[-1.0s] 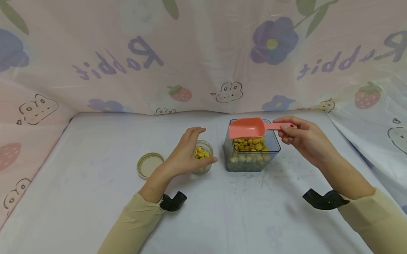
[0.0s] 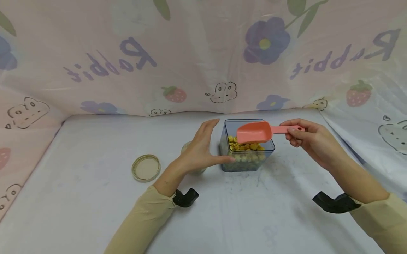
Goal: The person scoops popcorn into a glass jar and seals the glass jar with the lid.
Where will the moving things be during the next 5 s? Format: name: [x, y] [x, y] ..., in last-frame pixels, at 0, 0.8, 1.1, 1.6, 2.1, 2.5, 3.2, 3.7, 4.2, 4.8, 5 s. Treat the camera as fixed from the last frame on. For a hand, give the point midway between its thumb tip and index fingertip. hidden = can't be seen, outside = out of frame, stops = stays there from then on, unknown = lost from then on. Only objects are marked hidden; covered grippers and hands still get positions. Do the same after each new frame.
pink plastic scoop: [263, 132] [266, 135] [267, 135] [268, 136] [256, 140] [254, 141] [250, 142] [252, 141] [249, 141] [251, 140] [252, 139]
left hand: [228, 139] [237, 135] stops
right hand: [287, 128] [288, 125] [287, 124] [285, 124] [270, 131] [267, 134] [265, 135] [267, 133] [263, 134] [267, 134] [269, 132]

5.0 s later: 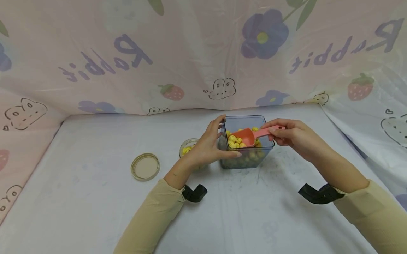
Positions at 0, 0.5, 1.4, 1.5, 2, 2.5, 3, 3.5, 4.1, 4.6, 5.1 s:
pink plastic scoop: [251, 136] [252, 133] [256, 128] [255, 128] [257, 125] [259, 122] [257, 121] [252, 120] [243, 119] [233, 121] [225, 124]
scoopful of yellow popcorn: [236, 142] [236, 136] [239, 128] [240, 128] [243, 125] [246, 121] [243, 121] [237, 120] [228, 120] [219, 123] [212, 127]
right hand: [268, 129] [273, 127] [278, 126] [279, 125] [281, 123] [285, 120] [282, 118] [275, 117] [267, 116] [257, 116] [247, 118]

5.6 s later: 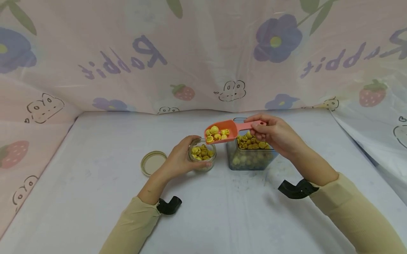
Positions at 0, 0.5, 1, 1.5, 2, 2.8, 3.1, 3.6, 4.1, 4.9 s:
pink plastic scoop: [230, 130] [228, 132] [228, 133] [229, 134] [228, 133] [227, 135] [228, 132] [235, 124] [245, 121] [262, 124]
scoopful of yellow popcorn: [217, 134] [216, 136] [215, 138] [216, 140] [216, 140] [201, 150] hidden hidden hidden hidden
right hand: [250, 123] [248, 124] [247, 125] [247, 126] [247, 125] [245, 125] [248, 123] [258, 117] [271, 117] [290, 122]

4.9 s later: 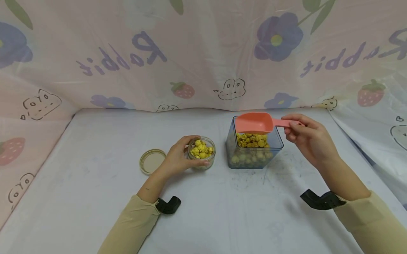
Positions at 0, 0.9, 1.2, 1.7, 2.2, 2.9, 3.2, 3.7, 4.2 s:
pink plastic scoop: [263, 123] [265, 131] [263, 132] [259, 135] stops
right hand: [290, 121] [290, 128] [287, 127] [283, 129] [293, 125] [298, 124] [292, 126] [272, 136] [255, 147]

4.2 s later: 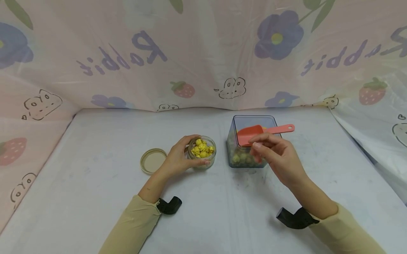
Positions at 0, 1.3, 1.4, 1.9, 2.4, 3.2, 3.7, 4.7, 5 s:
left hand: [205, 150] [205, 149] [206, 149] [206, 149] [205, 149] [202, 149] [201, 149] [180, 152] [167, 156]
right hand: [255, 146] [221, 161] [220, 160] [215, 158] [211, 154] [210, 153] [207, 152] stops

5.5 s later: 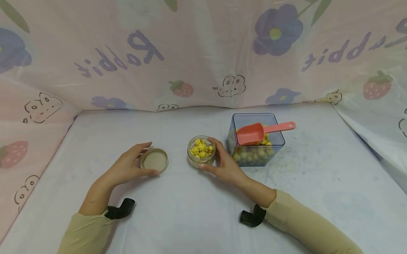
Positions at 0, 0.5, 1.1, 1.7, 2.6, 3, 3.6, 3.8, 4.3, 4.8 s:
beige round jar lid: [154, 161] [154, 161] [156, 160] [167, 157] [173, 150] [177, 144] [183, 140] [186, 140] [191, 141] [193, 143]
left hand: [155, 159] [152, 164] [154, 163] [165, 159] [173, 151] [178, 146] [185, 142] [188, 142] [193, 142] [193, 145]

